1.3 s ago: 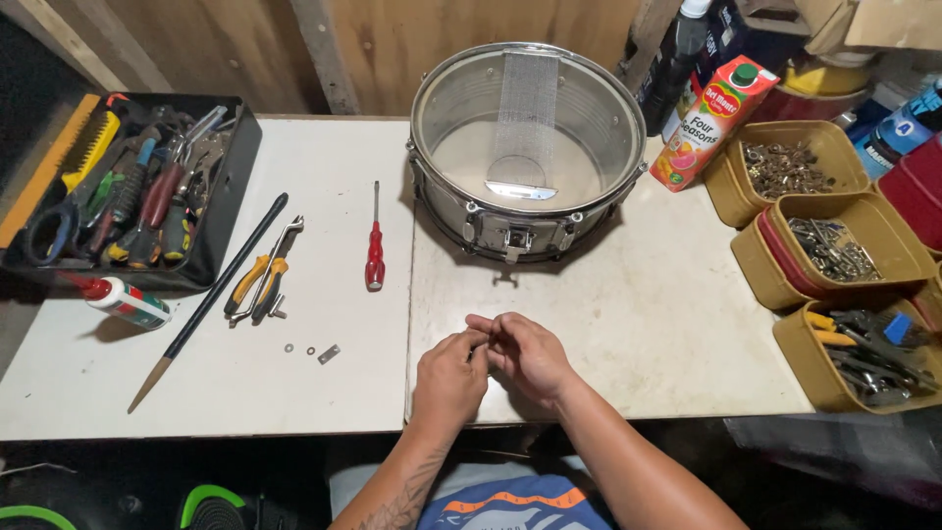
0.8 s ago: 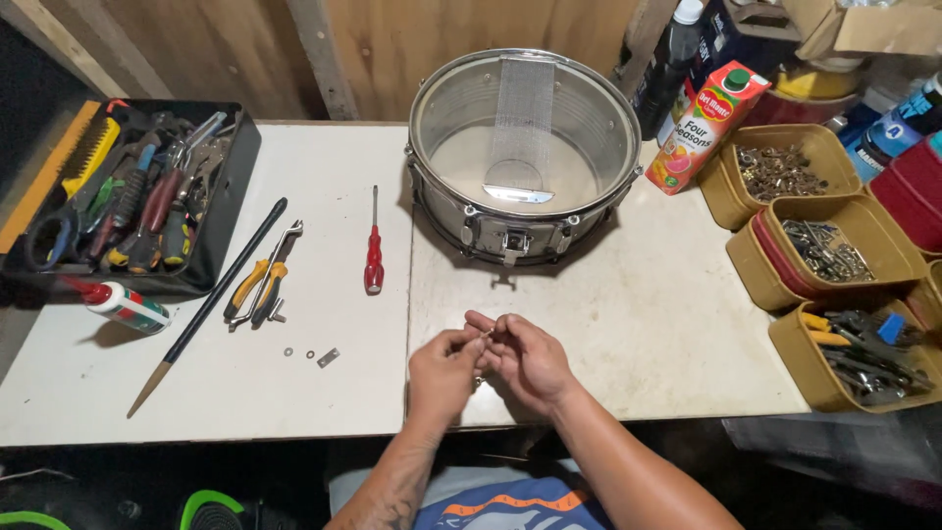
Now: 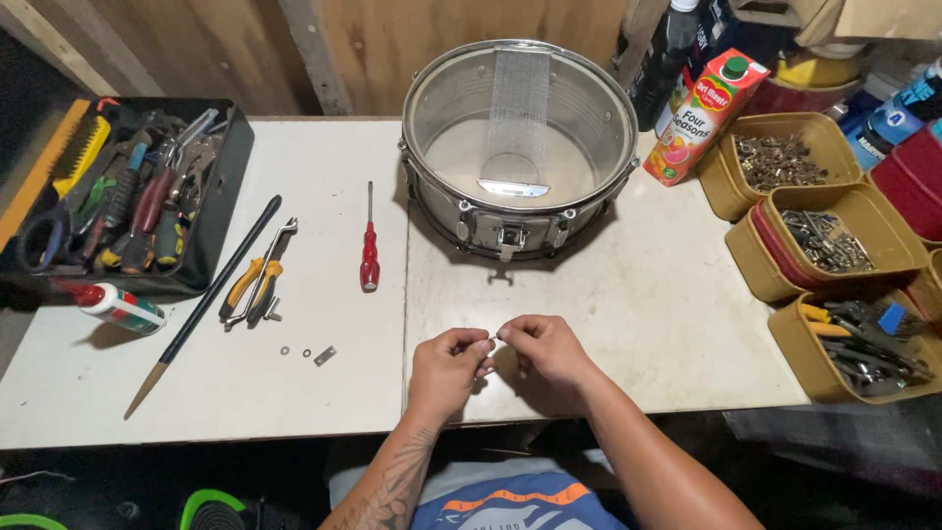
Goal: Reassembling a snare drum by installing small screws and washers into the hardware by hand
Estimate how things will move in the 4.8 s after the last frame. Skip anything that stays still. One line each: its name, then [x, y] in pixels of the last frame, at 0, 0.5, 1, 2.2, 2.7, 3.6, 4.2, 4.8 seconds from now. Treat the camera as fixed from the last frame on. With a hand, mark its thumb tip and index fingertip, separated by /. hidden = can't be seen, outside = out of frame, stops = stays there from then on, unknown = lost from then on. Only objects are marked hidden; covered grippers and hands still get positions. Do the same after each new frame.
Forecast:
small silver screw: [492, 340] [496, 349] [497, 352] [491, 357] [494, 360] [488, 362] [495, 358] [498, 353]
left hand: [488, 344]/[487, 336] [494, 350]/[494, 343] [496, 353]/[496, 346] [488, 365]/[487, 360] [488, 370]/[488, 363] [485, 370]/[488, 363] [491, 366]/[493, 360] [492, 363]/[495, 354]
right hand: [501, 335]/[500, 337] [503, 335]/[503, 352] [502, 346]/[502, 353] [501, 348]/[506, 361] [502, 346]/[517, 365] [497, 352]/[503, 366] [502, 355]/[501, 358] [508, 356]/[507, 355]

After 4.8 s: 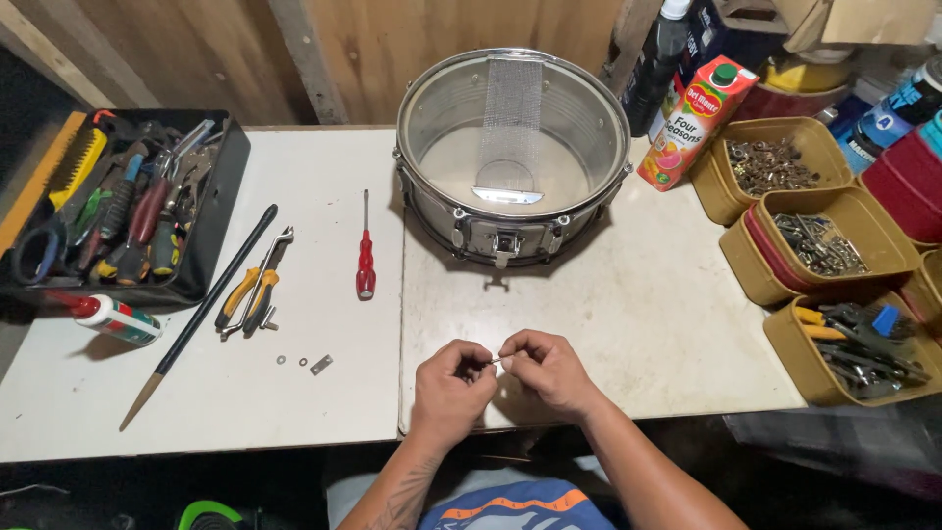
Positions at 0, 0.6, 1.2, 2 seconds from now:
small silver screw: [495, 359] [499, 364] [457, 347] [454, 354]
left hand: [489, 369]/[491, 360] [492, 376]/[493, 370] [454, 369]/[459, 364] [325, 369]/[318, 369]
right hand: [505, 362]/[503, 361] [504, 355]/[506, 364] [527, 347]/[513, 334] [534, 340]/[525, 329]

